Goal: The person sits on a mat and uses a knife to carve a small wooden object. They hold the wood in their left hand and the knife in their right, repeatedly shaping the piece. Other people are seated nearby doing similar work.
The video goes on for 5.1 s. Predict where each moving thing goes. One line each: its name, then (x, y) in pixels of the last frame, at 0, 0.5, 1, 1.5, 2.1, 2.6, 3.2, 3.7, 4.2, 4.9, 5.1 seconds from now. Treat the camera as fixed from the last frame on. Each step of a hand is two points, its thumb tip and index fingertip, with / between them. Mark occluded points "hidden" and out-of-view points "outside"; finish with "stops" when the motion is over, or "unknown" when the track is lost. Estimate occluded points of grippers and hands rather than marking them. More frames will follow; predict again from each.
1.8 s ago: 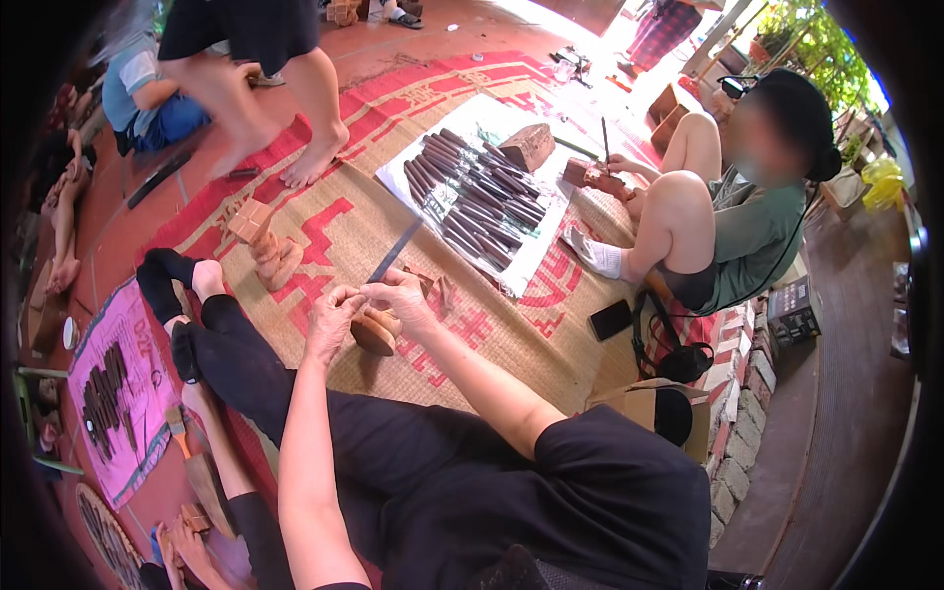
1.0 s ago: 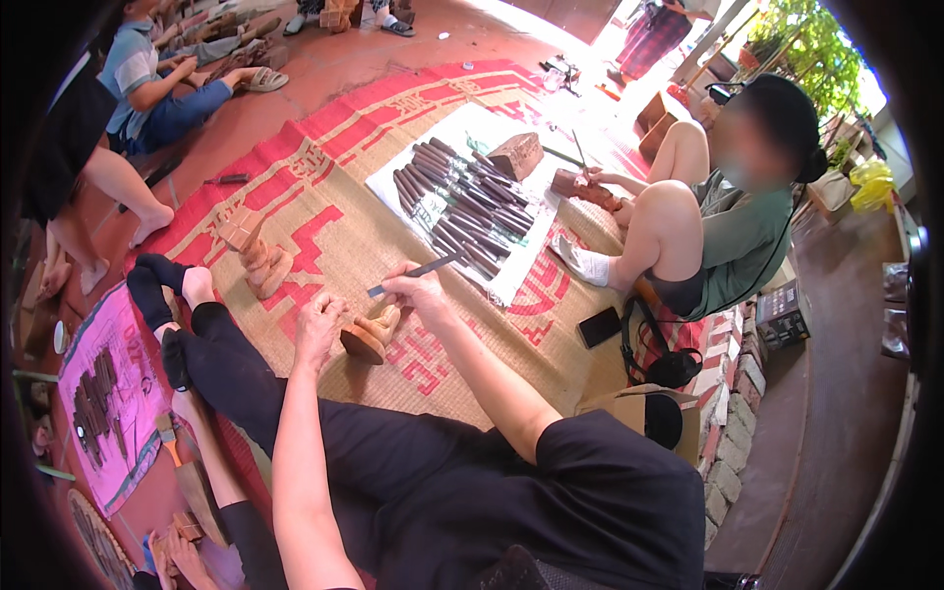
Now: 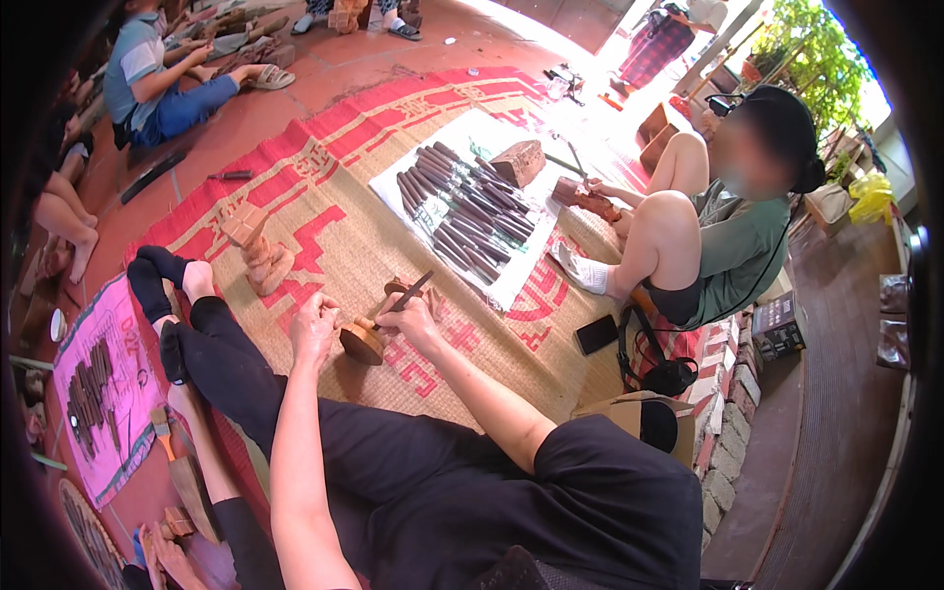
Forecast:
left hand: (333, 310)/(333, 309) (335, 299)/(332, 301) (316, 360)/(287, 322) (388, 350)/(342, 338) (396, 348)/(364, 341) stops

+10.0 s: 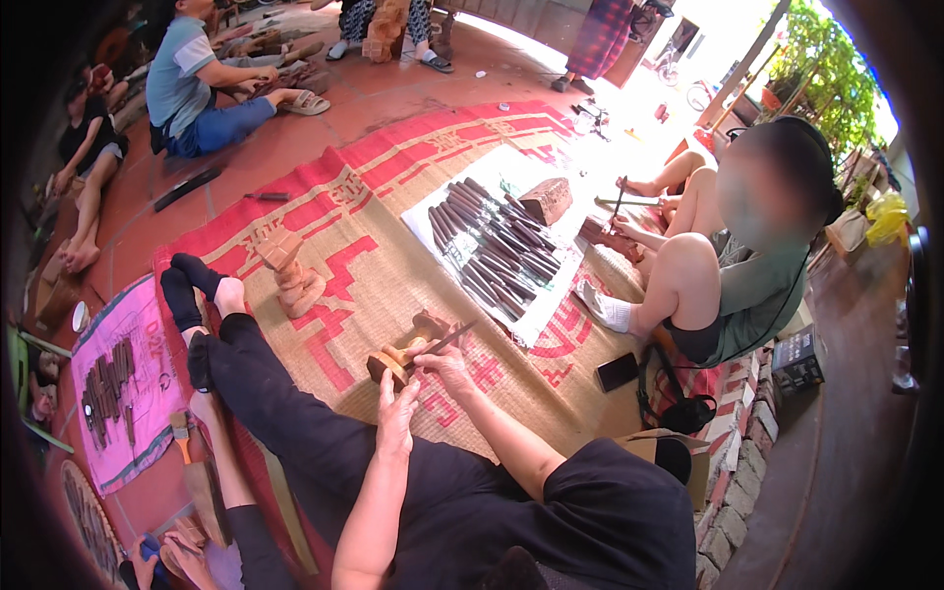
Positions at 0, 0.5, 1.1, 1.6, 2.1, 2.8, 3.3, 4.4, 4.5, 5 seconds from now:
flat metal carving knife: (441, 345) (431, 343) (432, 336) (427, 339) (427, 338) (427, 332) (422, 331) (422, 322) (420, 319) (411, 318)
right hand: (418, 360)/(415, 353) (411, 355)/(407, 349) (411, 348)/(408, 343) (406, 351)/(401, 347) (405, 347)/(401, 345) (404, 343)/(404, 345) (402, 341)/(401, 345) (399, 337)/(401, 338) (398, 335)/(401, 336) (389, 334)/(394, 336)

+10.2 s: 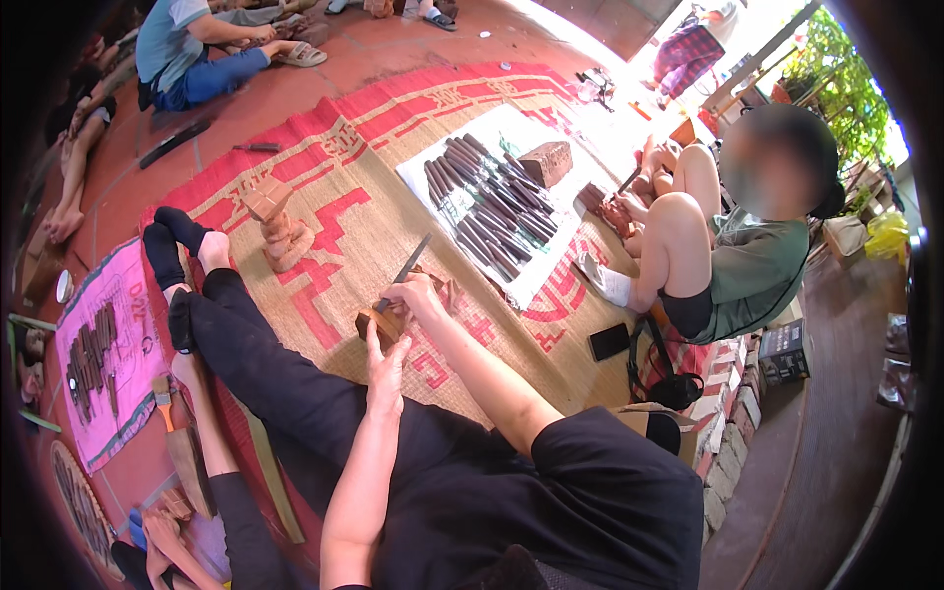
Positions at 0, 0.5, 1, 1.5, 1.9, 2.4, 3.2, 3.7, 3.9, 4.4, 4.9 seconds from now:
flat metal carving knife: (404, 271) (400, 274) (405, 266) (419, 259) (410, 254) (413, 253) (427, 241) (425, 259) (428, 265) (413, 267) (417, 260)
left hand: (406, 339)/(375, 316) (405, 341)/(373, 319) (406, 333)/(374, 313) (427, 322)/(387, 305) (421, 318)/(382, 301) (421, 320)/(383, 303) (417, 324)/(388, 303) (363, 269)/(328, 262) (351, 295)/(350, 294) (375, 303)/(373, 302) (374, 285)/(383, 282)
right hand: (383, 290)/(390, 294) (382, 294)/(385, 295) (386, 282)/(389, 285) (400, 270)/(401, 265) (393, 267)/(394, 265) (397, 266)/(394, 267) (410, 251)/(407, 249) (408, 274)/(408, 271) (410, 282)/(411, 277) (389, 290)/(393, 286) (393, 281)/(391, 277)

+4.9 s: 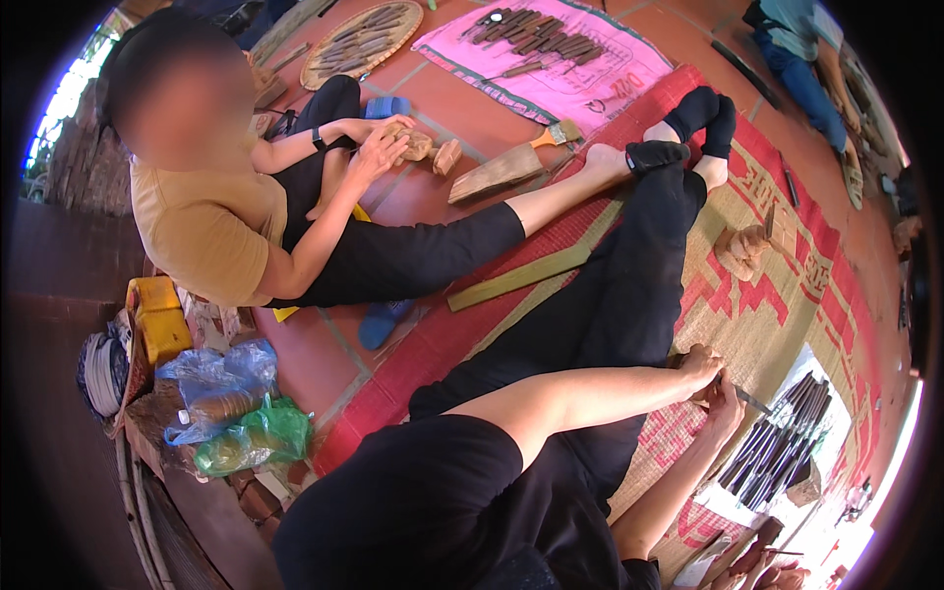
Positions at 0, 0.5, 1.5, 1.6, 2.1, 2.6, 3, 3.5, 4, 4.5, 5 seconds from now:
flat metal carving knife: (748, 398) (749, 397) (750, 390) (747, 383) (743, 380) (746, 390) (741, 387) stops
left hand: (722, 359)/(725, 367) (725, 363)/(721, 370) (721, 361)/(720, 370) (726, 358)/(725, 373) (717, 353)/(713, 349) (724, 356)/(719, 355) (717, 352)/(712, 366) (721, 348)/(711, 350) (722, 351)/(712, 353) (719, 345)/(707, 336) (719, 345)/(708, 341)

